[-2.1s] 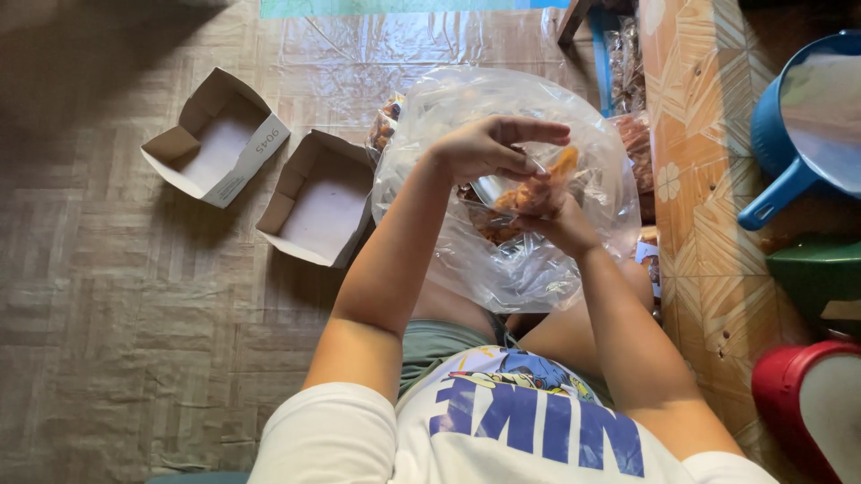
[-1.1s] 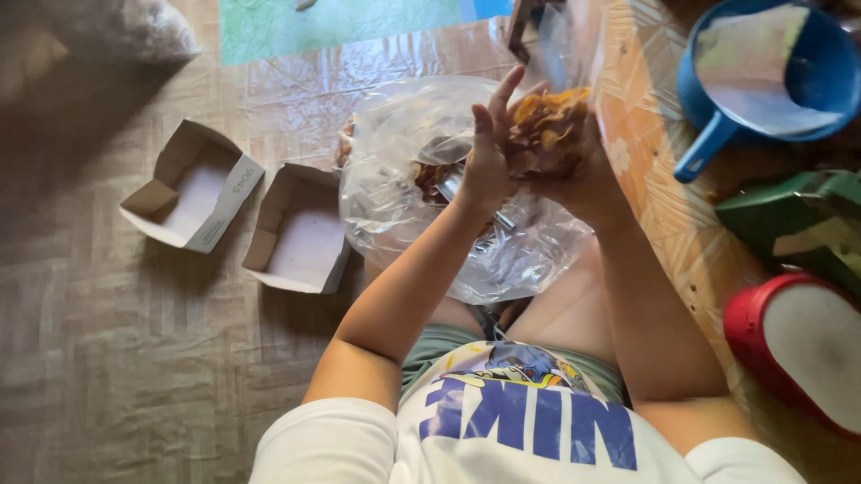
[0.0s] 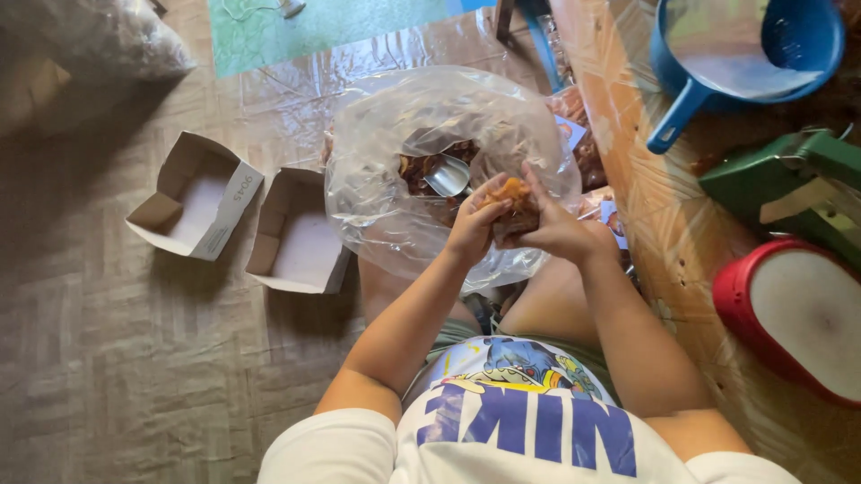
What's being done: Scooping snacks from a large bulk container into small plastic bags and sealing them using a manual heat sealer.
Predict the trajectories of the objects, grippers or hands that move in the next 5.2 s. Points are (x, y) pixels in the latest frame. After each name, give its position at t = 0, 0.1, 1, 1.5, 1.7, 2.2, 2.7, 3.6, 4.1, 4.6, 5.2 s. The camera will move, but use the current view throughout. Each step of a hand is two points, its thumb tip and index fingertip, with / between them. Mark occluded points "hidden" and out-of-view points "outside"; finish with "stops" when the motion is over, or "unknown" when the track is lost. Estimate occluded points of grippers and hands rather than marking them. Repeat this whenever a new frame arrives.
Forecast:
small clear plastic snack bag: (513, 204) (499, 210) (490, 213) (760, 181) outside outside outside outside (835, 272) (842, 282) outside
green heat sealer: (800, 195) (800, 195) (800, 195) (800, 195) (800, 195) (800, 195) (800, 195) (800, 195) (800, 195) outside (827, 228)
left hand: (511, 204)/(506, 175) (498, 205)/(495, 186) (443, 185)/(472, 169) (667, 201)/(691, 127) (832, 256)/outside outside outside (841, 212)/(844, 223) (796, 208)/(805, 213) outside outside
right hand: (497, 258)/(513, 167) (487, 263)/(500, 173) (481, 253)/(497, 181) (712, 260)/(782, 182) (818, 270)/outside outside outside outside outside outside outside

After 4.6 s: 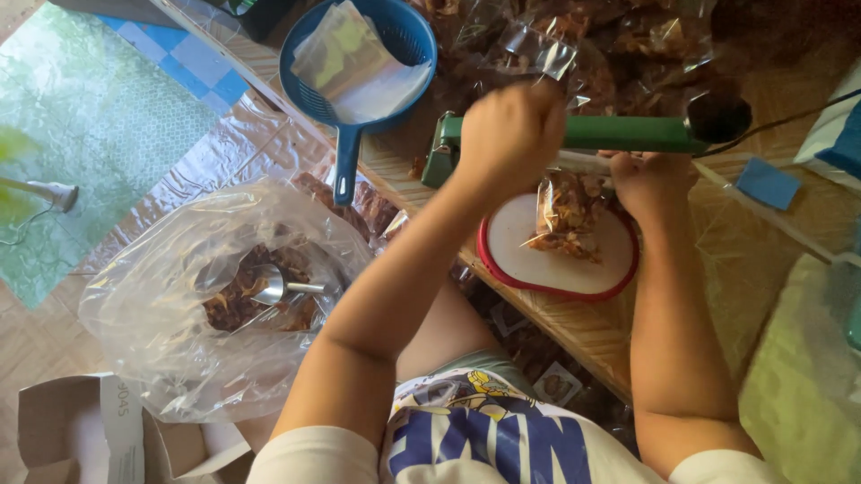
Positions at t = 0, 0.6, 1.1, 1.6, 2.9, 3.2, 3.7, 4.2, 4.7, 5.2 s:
small clear plastic snack bag: (568, 210) (590, 205) (590, 205) (593, 200) (588, 204) (593, 205) (564, 229) hidden hidden hidden
small clear plastic snack bag: hidden hidden hidden hidden hidden hidden hidden hidden (418, 87) (398, 197)
green heat sealer: (579, 140) (579, 144) (572, 141) (561, 152) (563, 154) (552, 148) stops
left hand: (551, 123)/(551, 124) (590, 106)/(595, 107) (590, 180)/(584, 139) (610, 191)/(599, 211) (597, 199)/(590, 213) (603, 205)/(596, 220) (564, 259)/(569, 246) unknown
right hand: (619, 158)/(615, 148) (795, 40)/(711, 39) (696, 62)/(655, 112) (679, 74)/(649, 119) (734, 44)/(687, 78) (659, 143)/(659, 145) (658, 166)/(643, 174) (614, 179)/(607, 178) (554, 185)/(549, 182) (434, 239)/(435, 176)

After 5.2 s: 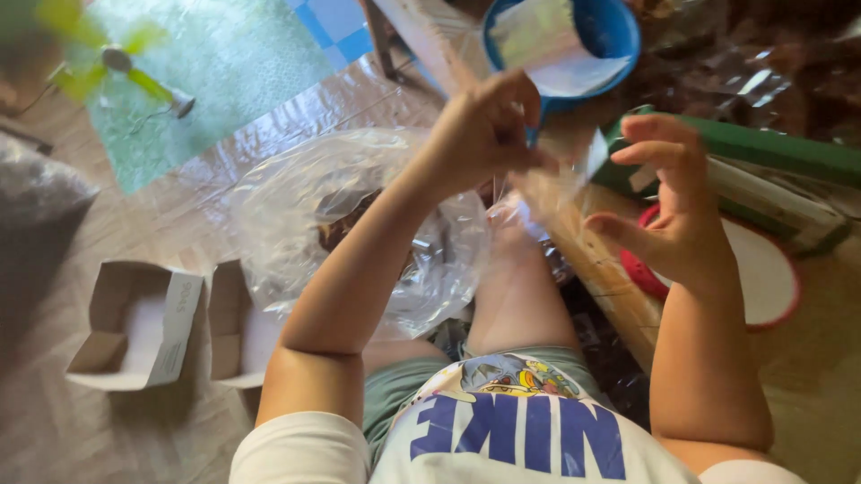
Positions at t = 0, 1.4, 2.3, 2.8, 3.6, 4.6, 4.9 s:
small clear plastic snack bag: (562, 175) (296, 177) (298, 173) (351, 201) (375, 203) (366, 212) (369, 223)
metal scoop: hidden (362, 219) (372, 228) (419, 221) (410, 190) (347, 221) (347, 221)
left hand: (543, 164)/(528, 123) (284, 191)/(271, 161) (294, 191)/(281, 157) (339, 215)/(337, 186) (369, 220)/(362, 188) (347, 195)/(338, 157) (386, 220)/(359, 172)
right hand: (585, 226)/(614, 166) (370, 216)/(364, 202) (385, 235)/(377, 226) (457, 223)/(444, 212) (448, 186)/(431, 177) (371, 239)/(361, 191) (378, 243)/(374, 220)

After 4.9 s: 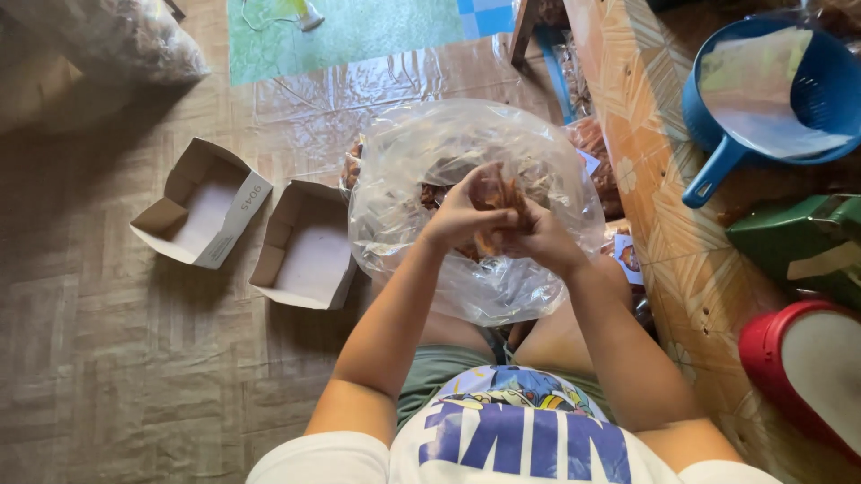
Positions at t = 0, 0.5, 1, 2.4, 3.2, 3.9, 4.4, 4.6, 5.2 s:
small clear plastic snack bag: (498, 215) (509, 219) (496, 220) (523, 195) (813, 210) outside outside outside outside
left hand: (521, 220)/(506, 161) (503, 223)/(502, 198) (499, 215)/(499, 192) (496, 194)/(505, 144) (707, 184)/(761, 146) outside outside outside outside
right hand: (497, 238)/(503, 214) (502, 258)/(504, 234) (500, 264)/(503, 244) (500, 252)/(539, 150) (794, 270)/outside outside outside outside outside

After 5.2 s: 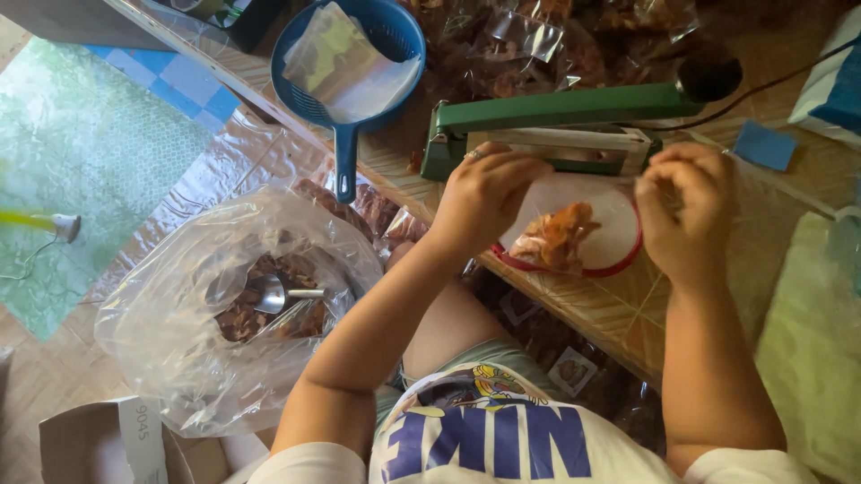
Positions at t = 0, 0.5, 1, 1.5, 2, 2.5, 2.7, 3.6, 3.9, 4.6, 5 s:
small clear plastic snack bag: (565, 226) (558, 182) (555, 180) (559, 191) (568, 191) (568, 191) (577, 180) (573, 175) (574, 175) (566, 173) (563, 175)
green heat sealer: (552, 128) (552, 128) (552, 128) (552, 128) (562, 132) (575, 127) (552, 129) (544, 135) (543, 137) stops
left hand: (529, 178)/(543, 169) (519, 138)/(529, 136) (506, 142)/(518, 136) (511, 154)/(510, 146) (573, 98)/(581, 96) (573, 98)/(586, 84) (566, 172)/(544, 153) (585, 170)/(583, 177) (585, 168)/(585, 175) (595, 167)/(570, 179) (570, 192)/(556, 179)
right hand: (645, 181)/(647, 185) (609, 135)/(613, 138) (601, 131)/(609, 129) (611, 130)/(602, 130) (722, 75)/(703, 53) (666, 31)/(638, 95) (669, 26)/(644, 88) (651, 36)/(633, 86) (646, 37)/(634, 87) (587, 103)/(615, 100) (623, 122)/(622, 128)

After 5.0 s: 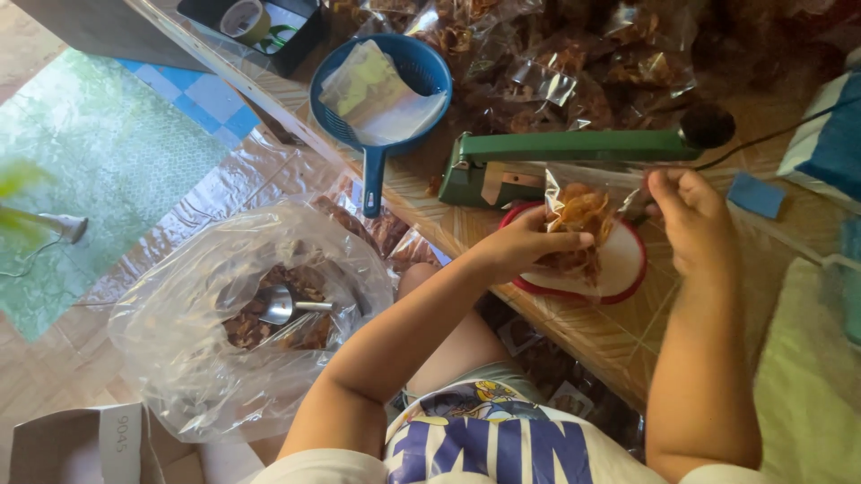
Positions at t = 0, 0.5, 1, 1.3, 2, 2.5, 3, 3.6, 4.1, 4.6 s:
small clear plastic snack bag: (583, 218) (479, 127) hidden hidden hidden hidden hidden hidden hidden hidden
small clear plastic snack bag: hidden hidden (421, 134) (420, 123) (310, 271) (224, 290) (215, 276) (209, 276) (202, 276) (240, 273)
metal scoop: (282, 304) (282, 304) (282, 304) (282, 304) (294, 298) (302, 295) (294, 296) (304, 309) (292, 301) (301, 286)
left hand: (591, 234)/(576, 220) (401, 129)/(404, 112) (439, 176)/(437, 167) (411, 123)/(413, 113) (286, 267)/(298, 296) (198, 314)/(199, 290) (207, 311)/(196, 281) (209, 309)/(193, 281) (202, 305)/(179, 279) (244, 302)/(225, 277)
right hand: (645, 176)/(642, 182) (512, 124)/(496, 112) (509, 123)/(511, 81) (487, 147)/(486, 111) (333, 293)/(334, 288) (330, 298)/(333, 286) (305, 286)/(310, 275) (325, 313)/(315, 313) (329, 302)/(320, 289) (362, 285)/(349, 270)

